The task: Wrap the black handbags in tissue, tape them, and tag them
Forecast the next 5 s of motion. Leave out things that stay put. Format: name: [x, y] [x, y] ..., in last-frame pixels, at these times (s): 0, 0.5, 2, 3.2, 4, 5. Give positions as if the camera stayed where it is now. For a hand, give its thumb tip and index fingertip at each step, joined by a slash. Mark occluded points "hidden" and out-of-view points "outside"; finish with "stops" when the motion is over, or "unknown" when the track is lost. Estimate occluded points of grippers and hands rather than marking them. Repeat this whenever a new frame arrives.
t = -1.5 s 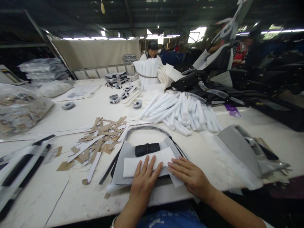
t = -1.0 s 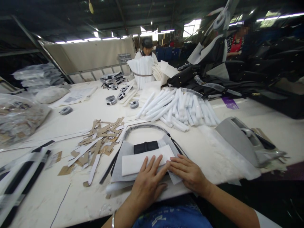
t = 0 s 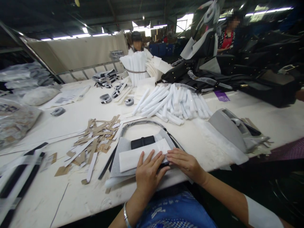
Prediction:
translucent white tissue strip: [166, 154] [169, 156] [177, 185] [166, 153] [166, 151] [165, 151]
left hand: [168, 166]/[166, 155] [163, 163]/[166, 155] [162, 161]/[166, 155] [161, 162]/[164, 156] stops
right hand: [175, 163]/[167, 160] [190, 168]/[183, 160] [190, 206]/[180, 202] [160, 147]/[162, 147] [158, 143]/[160, 141] [242, 121]/[254, 124]

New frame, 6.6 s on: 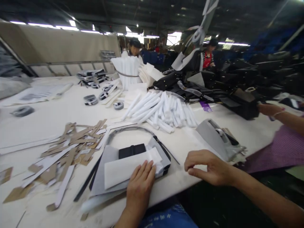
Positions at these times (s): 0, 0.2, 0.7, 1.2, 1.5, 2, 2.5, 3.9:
left hand: [153, 175]/[155, 167] [153, 175]/[155, 167] [152, 176]/[155, 168] [151, 177]/[155, 169] [151, 176]/[156, 168] [152, 176]/[156, 169] [152, 181]/[157, 173] [131, 188]/[137, 175]
right hand: [188, 172]/[188, 174] [162, 169]/[165, 168] [155, 161]/[154, 160] [154, 164]/[151, 158] [152, 160]/[150, 150] [144, 139]/[143, 137] [147, 161]/[138, 144] [155, 170]/[148, 161]

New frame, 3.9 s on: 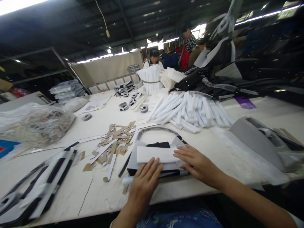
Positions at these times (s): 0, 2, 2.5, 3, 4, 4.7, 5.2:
black handbag with tissue and white foam pad: [158, 157] hidden hidden [158, 145] [156, 144] [157, 141] [167, 147]
translucent white tissue strip: [180, 159] hidden hidden [172, 137] [168, 131] [169, 129] [184, 141]
translucent white tissue strip: hidden hidden [258, 160] [214, 166] [169, 169] [168, 177] [162, 178]
right hand: [180, 164]/[172, 155] [186, 161]/[180, 156] [228, 151]/[221, 151] [207, 157]/[208, 148] [161, 153]/[155, 149] [176, 184]/[172, 167] [163, 185]/[158, 181]

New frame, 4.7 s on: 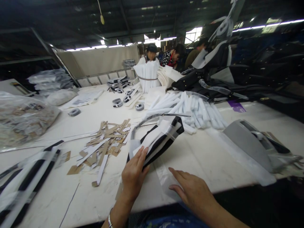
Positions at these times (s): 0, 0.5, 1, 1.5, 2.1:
black handbag with tissue and white foam pad: [154, 142] [165, 149] [161, 159] stops
translucent white tissue strip: [168, 130] [183, 143] [182, 158] [181, 160] hidden
translucent white tissue strip: [164, 181] [159, 182] [145, 141] [144, 140] [138, 150]
left hand: [144, 162]/[146, 149] [155, 169]/[161, 160] [160, 176]/[166, 169] [161, 176]/[166, 169] [157, 174]/[161, 166]
right hand: [172, 188]/[169, 170] [161, 191]/[155, 186] [142, 138]/[145, 136] [140, 130]/[142, 130] [143, 151]/[141, 152]

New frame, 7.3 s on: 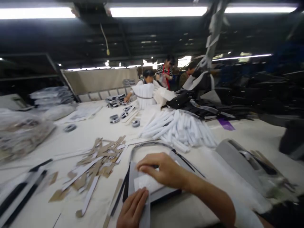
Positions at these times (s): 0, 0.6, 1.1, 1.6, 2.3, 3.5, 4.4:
translucent white tissue strip: hidden hidden [167, 169] [175, 175] [178, 174] [180, 173] [180, 173]
translucent white tissue strip: [144, 199] [144, 207] [145, 209] [148, 214] [147, 213] outside outside
left hand: [148, 210]/[150, 199] [140, 204]/[147, 191] [139, 203]/[146, 191] [139, 205]/[147, 190] [139, 205]/[146, 190] [140, 203]/[146, 190] [143, 206]/[148, 192]
right hand: [144, 171]/[138, 169] [140, 171]/[140, 174] [153, 185]/[147, 183] [149, 226]/[146, 226] outside/[144, 227] outside outside

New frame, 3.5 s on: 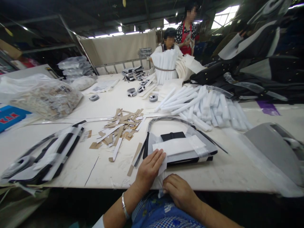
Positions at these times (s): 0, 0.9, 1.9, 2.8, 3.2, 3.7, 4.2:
translucent white tissue strip: [161, 179] [167, 193] [166, 189] [167, 194] [168, 198] [165, 167] [162, 155]
left hand: [158, 162]/[165, 154] [160, 165]/[166, 156] [156, 165]/[164, 156] [159, 166]/[165, 159] [159, 165]/[165, 159] [160, 166]/[166, 160] [156, 163]/[161, 161]
right hand: [166, 187]/[165, 192] [172, 199]/[170, 199] [168, 171]/[164, 170] [178, 197]/[166, 191] [172, 211]/[164, 207] [172, 166]/[163, 166] [160, 146]/[161, 147]

